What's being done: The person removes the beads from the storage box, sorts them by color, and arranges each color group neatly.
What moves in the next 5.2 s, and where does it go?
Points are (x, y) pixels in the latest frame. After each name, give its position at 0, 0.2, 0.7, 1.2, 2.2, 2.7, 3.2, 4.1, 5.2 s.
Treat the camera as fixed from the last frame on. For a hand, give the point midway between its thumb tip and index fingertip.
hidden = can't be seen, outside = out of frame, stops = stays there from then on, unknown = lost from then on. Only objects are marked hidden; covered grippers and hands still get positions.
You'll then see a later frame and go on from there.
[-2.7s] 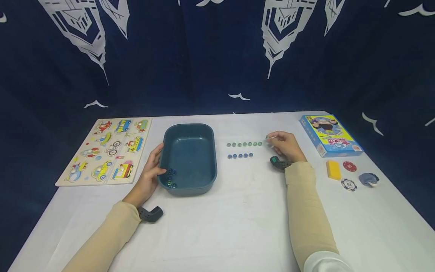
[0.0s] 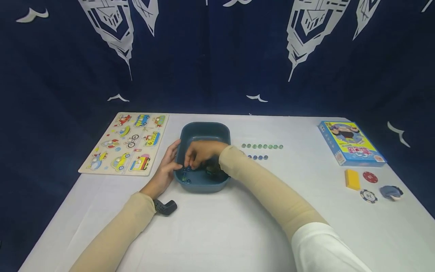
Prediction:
blue glass bead: hidden (188, 168) (197, 161) (239, 149) (271, 156) stops
right hand: (195, 168) (195, 169) (202, 162) (244, 150) (277, 158) (277, 155) (255, 141) (193, 163) (205, 154)

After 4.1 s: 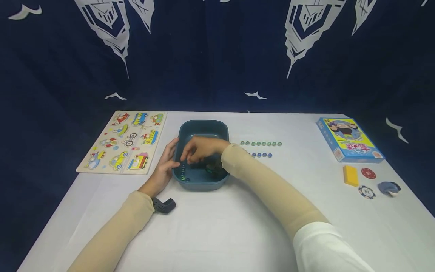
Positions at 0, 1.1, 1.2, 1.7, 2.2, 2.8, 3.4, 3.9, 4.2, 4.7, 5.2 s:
blue glass bead: hidden (197, 150) (203, 148) (242, 148) (272, 148) (276, 152) stops
right hand: (191, 162) (203, 152) (209, 150) (248, 150) (277, 150) (282, 154) (281, 156) (278, 149) (259, 143) (211, 160) (191, 169)

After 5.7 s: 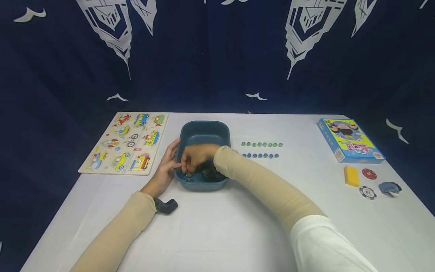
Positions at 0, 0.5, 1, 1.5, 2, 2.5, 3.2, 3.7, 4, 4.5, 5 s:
blue glass bead: (186, 175) (198, 162) (239, 148) (275, 145) (284, 149) (283, 154) stops
right hand: (192, 174) (205, 163) (245, 149) (279, 146) (288, 151) (289, 156) (282, 145) (241, 144) (217, 150) (195, 167) (191, 177)

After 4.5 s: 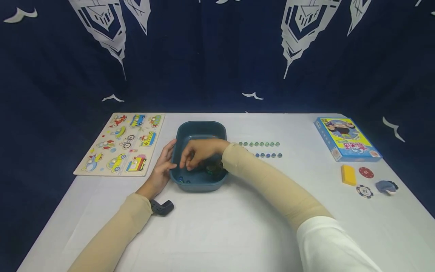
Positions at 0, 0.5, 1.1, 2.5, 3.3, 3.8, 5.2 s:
blue glass bead: hidden (182, 177) (190, 164) (285, 142) (286, 154) stops
right hand: (191, 168) (188, 178) (197, 165) (290, 145) (292, 155) (284, 139) (202, 180)

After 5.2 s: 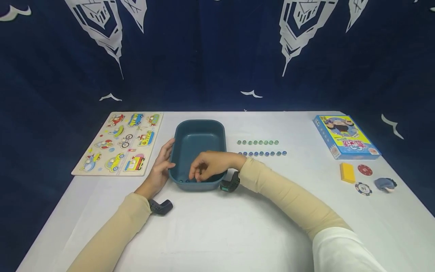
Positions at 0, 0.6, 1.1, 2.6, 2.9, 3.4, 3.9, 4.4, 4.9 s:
green glass bead: hidden (194, 182) (203, 171) (282, 141) stops
right hand: (200, 179) (202, 184) (209, 172) (289, 140) (287, 143) (288, 133) (250, 134) (206, 163) (190, 180)

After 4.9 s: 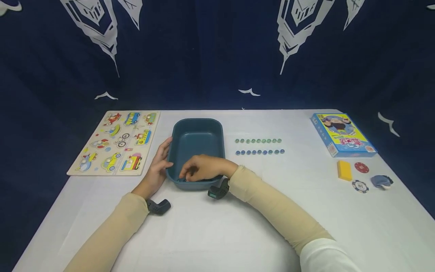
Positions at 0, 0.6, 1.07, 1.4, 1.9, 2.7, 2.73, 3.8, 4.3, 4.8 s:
blue glass bead: (185, 180) (184, 180) (189, 173) (199, 164) (239, 153) (285, 146) (286, 146) (288, 151) stops
right hand: (189, 180) (188, 182) (194, 173) (205, 165) (247, 154) (290, 144) (291, 145) (293, 148) (265, 144) (216, 160)

